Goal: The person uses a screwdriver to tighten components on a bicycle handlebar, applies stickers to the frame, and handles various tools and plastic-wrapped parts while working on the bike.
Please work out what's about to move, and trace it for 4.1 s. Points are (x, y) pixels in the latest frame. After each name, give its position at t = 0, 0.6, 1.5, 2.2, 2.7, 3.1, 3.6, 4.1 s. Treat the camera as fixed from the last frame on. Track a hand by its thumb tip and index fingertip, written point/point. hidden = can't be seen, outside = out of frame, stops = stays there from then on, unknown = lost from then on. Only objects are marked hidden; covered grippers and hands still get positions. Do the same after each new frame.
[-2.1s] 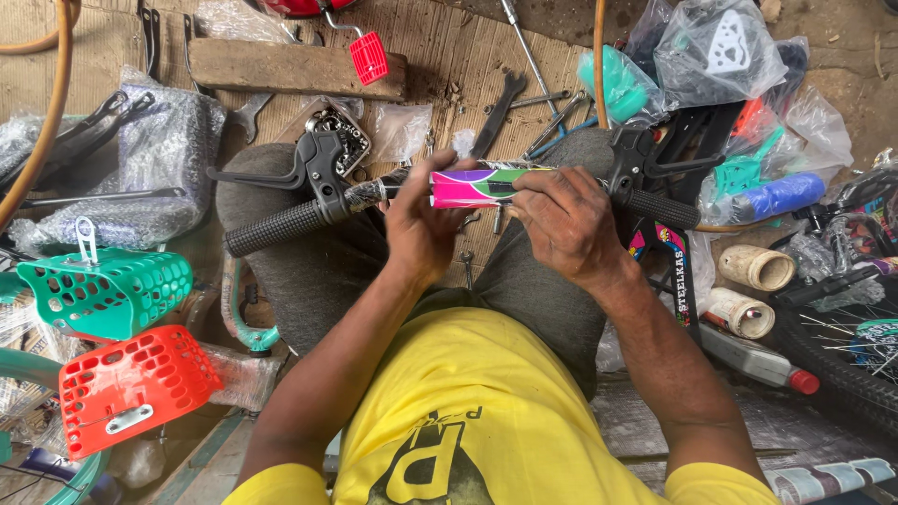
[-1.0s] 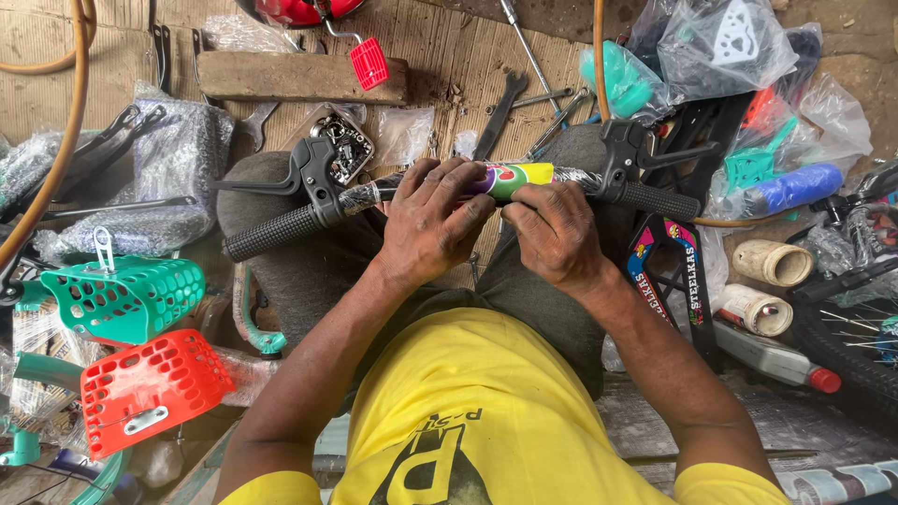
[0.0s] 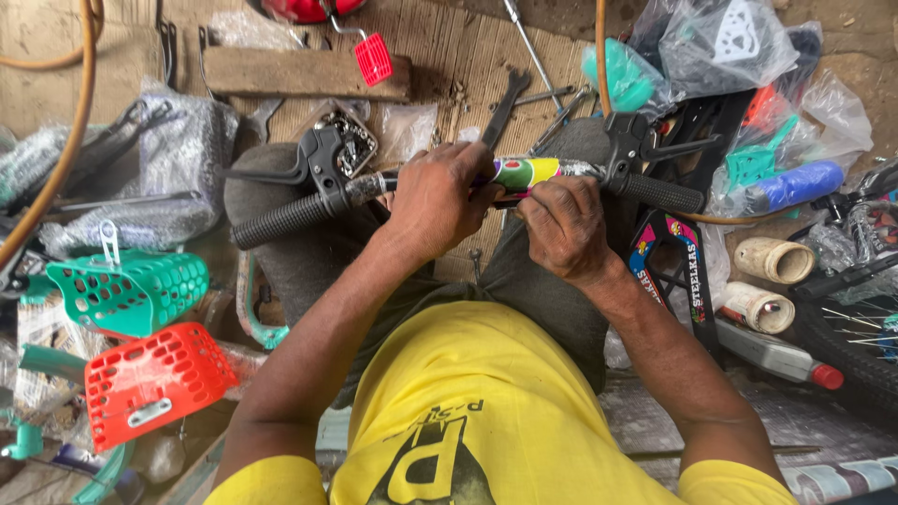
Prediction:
bicycle handlebar with black grips: (470, 174) (469, 175) (491, 167) (545, 162) (861, 157) (871, 160) (487, 153) (427, 148)
multicolored handlebar pad: (508, 174) (504, 173) (515, 171) (517, 197) outside outside (477, 139) (384, 134)
left hand: (496, 192)/(483, 173) (493, 192)/(488, 175) (488, 162)/(489, 148) (450, 146)/(447, 141) (417, 104)/(414, 106) (514, 132)/(512, 102) (438, 201)/(405, 169) (433, 169)/(414, 149)
right hand: (519, 206)/(524, 205) (515, 195)/(527, 184) (623, 203)/(673, 161) (626, 254)/(670, 225) (845, 287)/(831, 293) (870, 310)/(861, 299) (635, 272)/(637, 244) (673, 219)/(651, 211)

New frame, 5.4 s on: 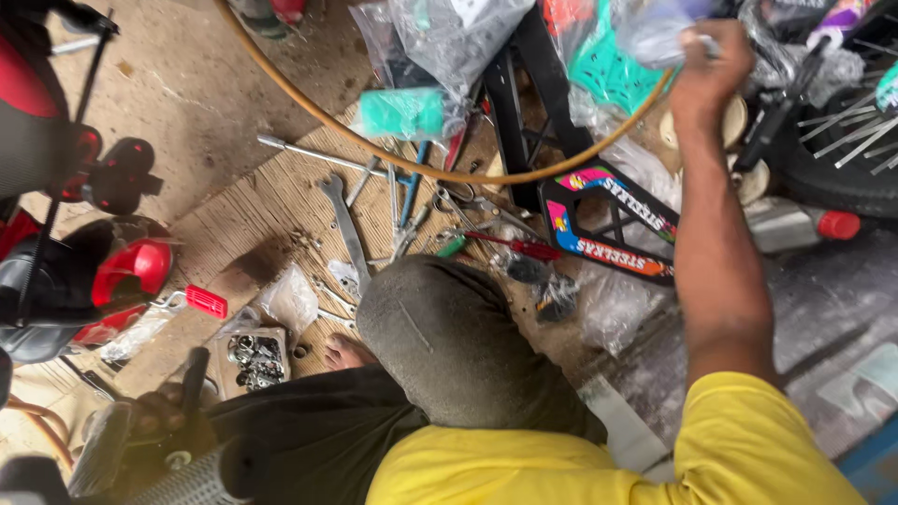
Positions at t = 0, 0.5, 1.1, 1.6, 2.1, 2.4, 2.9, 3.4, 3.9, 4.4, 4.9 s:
bicycle handlebar with black grips: (119, 449) outside outside outside (253, 459) (300, 407) outside stops
multicolored handlebar pad: hidden hidden hidden outside outside (346, 459) outside stops
blue bottle in clear plastic bag: (659, 28) (563, 172) (571, 167) (612, 109) (704, 149) (737, 206) (332, 363) (158, 384) (157, 411) (155, 413) (141, 439)
left hand: (187, 395)/(174, 386) (228, 430)/(213, 419) (236, 446)/(216, 438) (302, 404)/(281, 385) (272, 381)/(254, 347) (277, 369)/(281, 333) outside outside/(135, 442) outside/(141, 447) outside/(125, 476) outside/(122, 500)
right hand: (689, 53)/(692, 43) (642, 189)/(652, 178) (589, 214)/(585, 172) (621, 176)/(606, 143) (698, 270)/(713, 200) (751, 337)/(769, 244) outside/(345, 448) (329, 492)/(300, 410) (325, 481)/(335, 459) (328, 487)/(306, 458) outside

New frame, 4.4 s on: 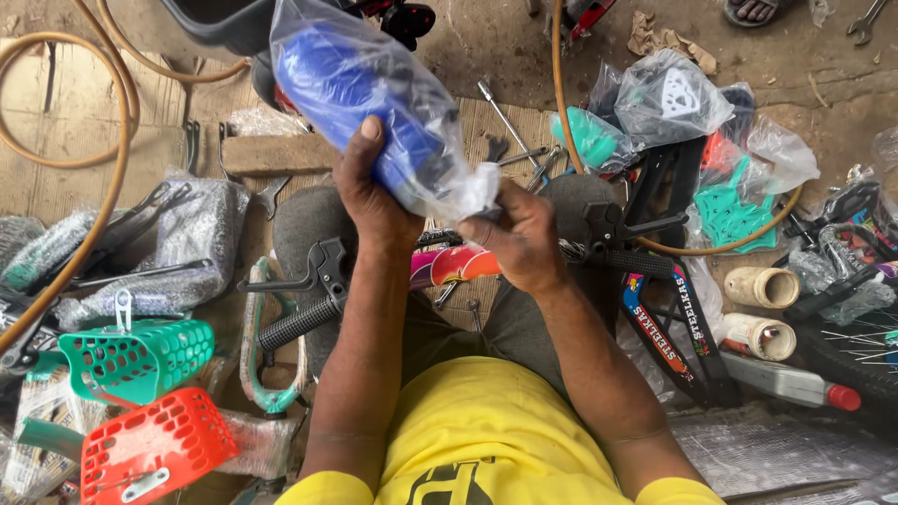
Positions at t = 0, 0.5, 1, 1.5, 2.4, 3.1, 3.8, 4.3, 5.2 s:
blue bottle in clear plastic bag: (365, 109) (358, 110) (411, 105) (490, 218) (548, 382) (509, 326) (502, 302) (502, 327) (503, 303)
left hand: (369, 129)/(377, 99) (376, 136)/(365, 108) (430, 132)/(401, 101) (525, 326)/(531, 264) (507, 437)/(500, 407) (472, 373)/(462, 360) (493, 385)/(481, 362) (481, 375)/(472, 353) (483, 350)/(469, 320)
right hand: (464, 224)/(465, 195) (473, 265)/(465, 269) (519, 242)/(526, 227) (552, 304)/(547, 299) (577, 374)/(580, 365) (564, 372)/(556, 325) (518, 361)/(521, 334) (522, 400)/(527, 384) (571, 334)/(556, 315)

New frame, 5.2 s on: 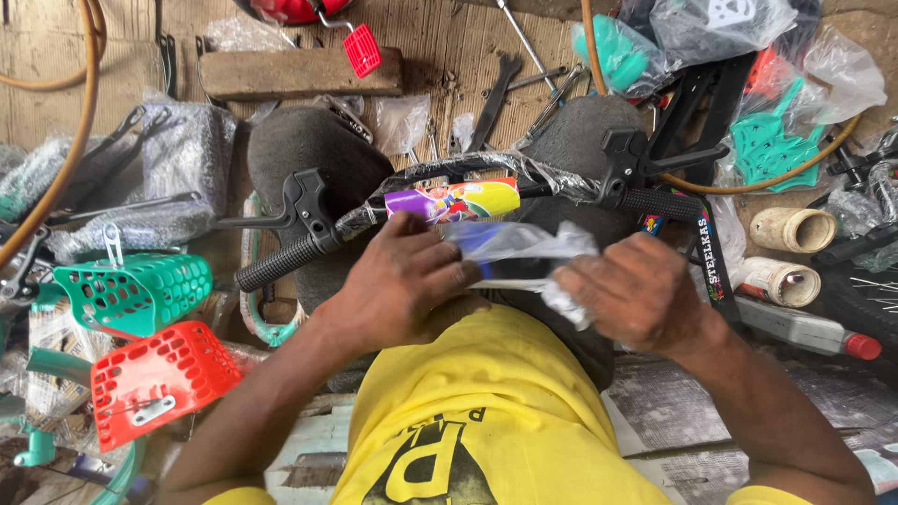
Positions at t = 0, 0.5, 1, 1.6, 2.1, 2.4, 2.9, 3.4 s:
blue bottle in clear plastic bag: (505, 255) (528, 253) (514, 281) (491, 287) (413, 227) (393, 254) (347, 250) (363, 232)
black plastic clamp bracket: hidden hidden hidden hidden hidden hidden (506, 309) (534, 331)
left hand: (481, 306)/(467, 275) (488, 280)/(480, 208) (473, 258)/(458, 212) (462, 302)/(433, 206) (459, 292)/(345, 166) (441, 307)/(288, 164) (423, 332)/(289, 186) (446, 301)/(335, 165)
right hand: (577, 289)/(563, 269) (619, 301)/(614, 278) (573, 320)/(566, 275) (583, 330)/(564, 287) (535, 227)/(486, 223) (518, 214)/(467, 224) (501, 216)/(445, 235) (516, 293)/(489, 249)

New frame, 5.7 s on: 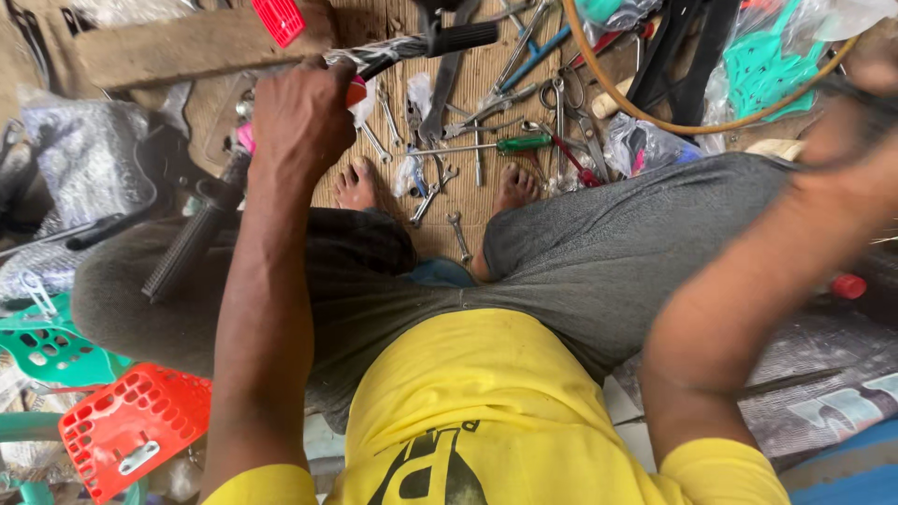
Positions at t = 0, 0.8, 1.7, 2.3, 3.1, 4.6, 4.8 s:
bicycle handlebar with black grips: (288, 105) (187, 64) (235, 78) stops
multicolored handlebar pad: (297, 115) (151, 49) (231, 38) stops
black plastic clamp bracket: (856, 98) (491, 98) (477, 102) (451, 68) (429, 66) (494, 102) (464, 72)
metal scissors: (572, 123) (572, 123) (572, 123) (572, 123) (526, 115) (642, 105) (562, 124)
left hand: (330, 97)/(342, 82) (230, 67)/(209, 21) (496, 144)/(483, 121) (482, 104)/(468, 94) (455, 87)/(438, 71) (523, 119)/(510, 121) (494, 79)/(506, 83)
right hand: outside (481, 76)/(493, 77) (525, 54)/(504, 37) (573, 115)/(594, 92) (537, 118)/(543, 113) (564, 129)/(565, 126) (523, 144)/(527, 136)

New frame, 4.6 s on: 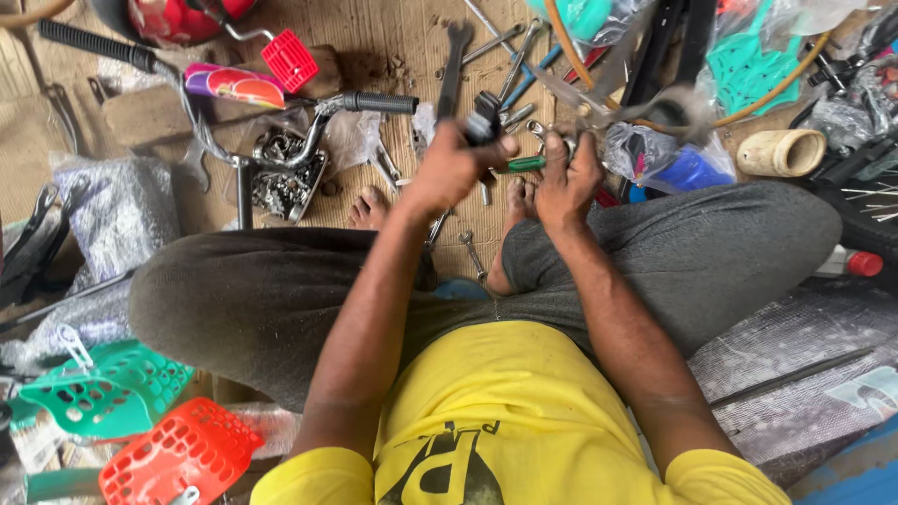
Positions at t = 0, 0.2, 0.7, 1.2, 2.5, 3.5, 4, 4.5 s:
black plastic clamp bracket: (481, 123) (450, 100) (387, 108) (454, 143) (459, 175) (448, 97) (442, 108) (454, 177)
metal scissors: (617, 112) (546, 137) (467, 155) (499, 177) (504, 187) (499, 178) (504, 173) (519, 208)
left hand: (509, 136)/(497, 139) (478, 103)/(490, 105) (434, 102)/(423, 99) (477, 148)/(458, 148) (451, 183)/(451, 177) (474, 95)/(455, 90) (464, 118)/(452, 117) (461, 185)/(454, 173)
right hand: (549, 141)/(550, 138) (512, 159)/(515, 151) (497, 244)/(486, 168) (503, 221)/(505, 184) (509, 223)/(512, 201) (528, 193)/(527, 176) (507, 208)/(516, 158) (517, 244)/(525, 192)

